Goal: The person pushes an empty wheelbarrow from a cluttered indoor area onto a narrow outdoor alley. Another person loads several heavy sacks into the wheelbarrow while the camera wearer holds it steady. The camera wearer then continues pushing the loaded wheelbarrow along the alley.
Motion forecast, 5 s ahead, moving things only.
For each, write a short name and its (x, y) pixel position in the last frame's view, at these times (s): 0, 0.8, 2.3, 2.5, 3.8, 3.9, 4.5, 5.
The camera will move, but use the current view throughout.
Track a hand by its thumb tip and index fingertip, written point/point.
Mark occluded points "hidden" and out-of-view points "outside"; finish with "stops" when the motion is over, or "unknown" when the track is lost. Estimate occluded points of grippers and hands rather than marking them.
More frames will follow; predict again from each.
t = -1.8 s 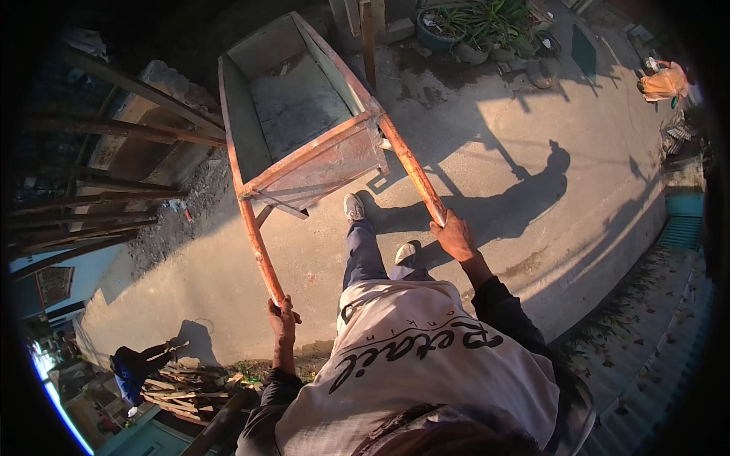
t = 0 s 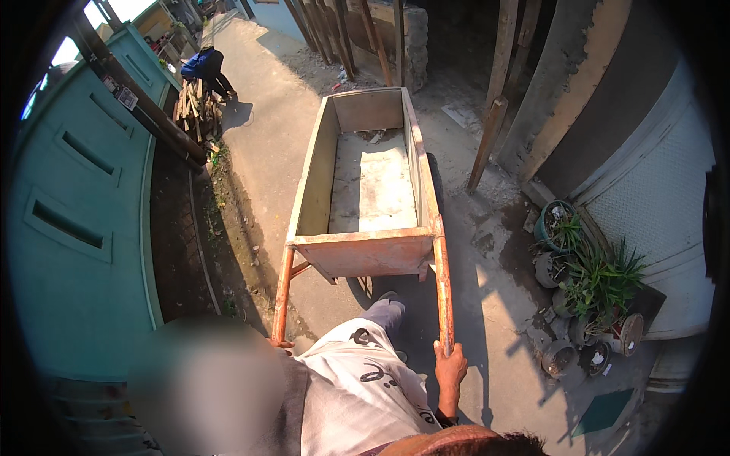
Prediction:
orange metal wheelbarrow cart: (367, 205) (379, 234) (303, 113) (291, 106) (252, 65) (251, 65) (248, 62) (256, 60)
left hand: (292, 377)/(289, 372) (379, 417)/(372, 418) (366, 280)/(373, 297) (369, 268)/(375, 283) (233, 106)/(230, 119) (236, 105)/(230, 117) (235, 97)/(234, 106) (248, 92)/(242, 99)
right hand: (437, 345)/(451, 350) (518, 343)/(527, 339) (411, 120)/(419, 119) (383, 112)/(390, 112) (315, 73)/(320, 70) stops

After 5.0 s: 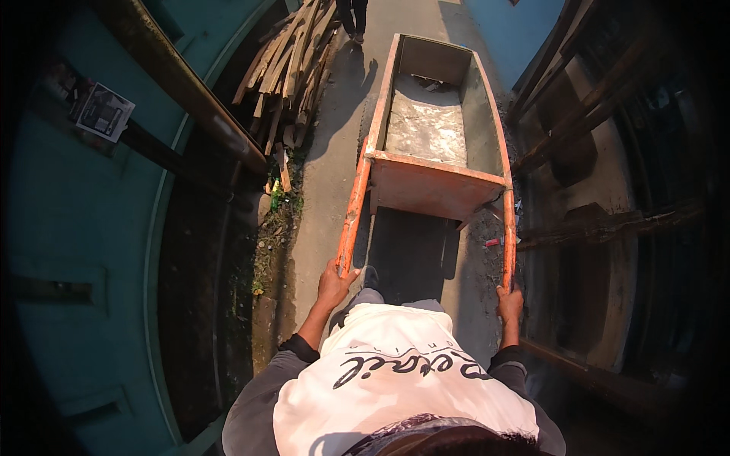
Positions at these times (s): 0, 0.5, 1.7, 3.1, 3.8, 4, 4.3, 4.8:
orange metal wheelbarrow cart: (429, 148) (465, 95) outside outside outside stops
left hand: (357, 270)/(342, 266) (413, 175)/(397, 173) (427, 21)/(417, 25) outside outside outside outside outside
right hand: (500, 287)/(510, 285) (522, 206)/(530, 206) (505, 47)/(512, 49) outside outside outside outside outside

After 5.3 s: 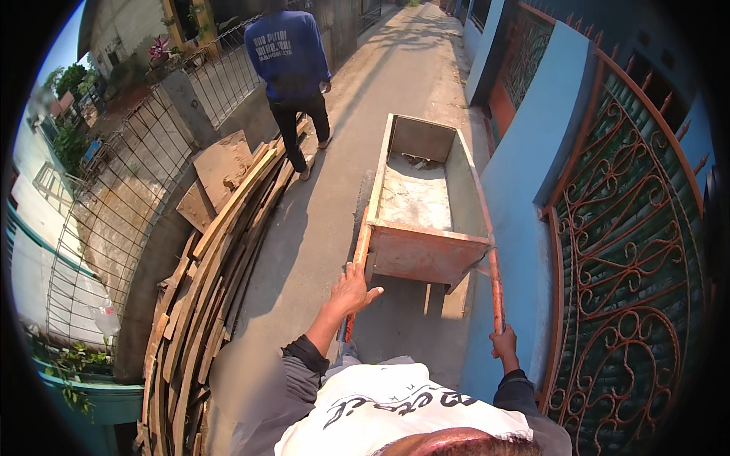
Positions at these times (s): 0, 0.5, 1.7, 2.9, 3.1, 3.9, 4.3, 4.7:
orange metal wheelbarrow cart: (421, 213) (433, 175) (430, 78) (430, 33) (433, 30) (448, 27) (456, 25) (457, 20)
left hand: (375, 291)/(355, 262) (377, 260)/(358, 243) (382, 116)/(373, 108) (398, 43)/(392, 41) (402, 40)/(396, 38) (435, 34)/(432, 34) (442, 31)/(438, 31) (446, 24)/(443, 24)
right hand: (493, 336)/(499, 330) (505, 294)/(510, 290) (472, 136)/(478, 138) (451, 58)/(456, 60) (452, 53)/(456, 55) (473, 49)/(477, 50) (477, 45)/(481, 46) (478, 37)/(482, 38)

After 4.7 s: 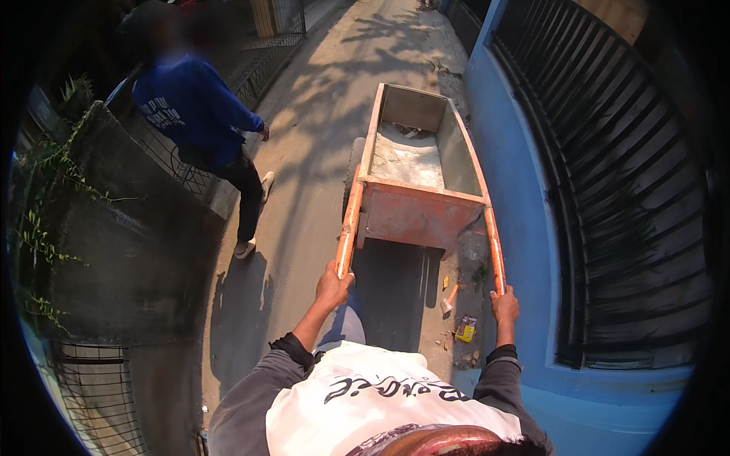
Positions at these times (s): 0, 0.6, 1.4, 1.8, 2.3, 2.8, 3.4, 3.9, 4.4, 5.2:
orange metal wheelbarrow cart: (414, 177) (410, 98) (337, 34) (350, 25) (355, 13) (351, 1) outside outside outside outside
left hand: (351, 271)/(339, 260) (368, 166)/(358, 163) (306, 61)/(303, 66) (326, 48)/(320, 50) (330, 35)/(326, 37) (330, 17)/(327, 19) (333, 5)/(330, 7) (332, 0)/(330, 2) outside outside
right hand: (493, 291)/(506, 287) (492, 188)/(504, 186) (398, 66)/(409, 65) (402, 55)/(410, 54) (396, 34)/(404, 33) (386, 15)/(393, 14) (383, 5)/(388, 5) outside/(381, 0) outside outside

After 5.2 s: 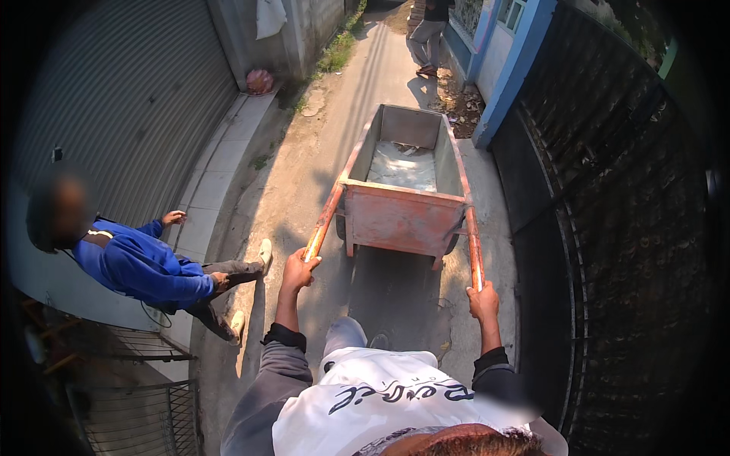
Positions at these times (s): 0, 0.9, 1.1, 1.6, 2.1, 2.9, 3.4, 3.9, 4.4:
orange metal wheelbarrow cart: (404, 186) (417, 85) (421, 76) (422, 55) (434, 57) (435, 32) (432, 25) (434, 18) (435, 16)
left hand: (320, 259)/(313, 253) (350, 114)/(344, 115) (355, 104)/(348, 105) (373, 76)/(365, 79) (404, 82)/(396, 80) (408, 45)/(403, 45) (409, 36)/(404, 36) (410, 26)/(406, 27) (413, 23)/(409, 24)
right hand: (471, 291)/(482, 287) (460, 148)/(471, 152) (459, 132)/(470, 135) (467, 97)/(475, 101) (482, 103)/(488, 106) (472, 62)/(479, 65) (467, 52)/(473, 54) (461, 42)/(467, 45) (461, 37)/(466, 39)

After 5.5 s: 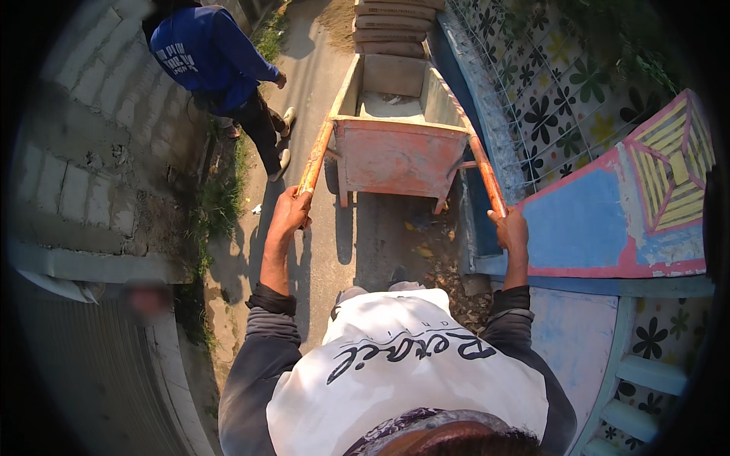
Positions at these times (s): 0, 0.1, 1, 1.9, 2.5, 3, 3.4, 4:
orange metal wheelbarrow cart: (396, 128) (402, 127) (419, 119) (372, 137) (374, 119) (381, 125) (392, 124) (399, 124)
left hand: (310, 190)/(308, 195) (313, 182)/(309, 192) (320, 115)/(317, 121) (299, 102)/(293, 109) (275, 95)/(275, 101) outside/(604, 449) unknown
right hand: (490, 212)/(500, 215) (497, 204)/(508, 207) (529, 139)/(533, 152) (513, 120)/(521, 139) (497, 117)/(508, 129) stops

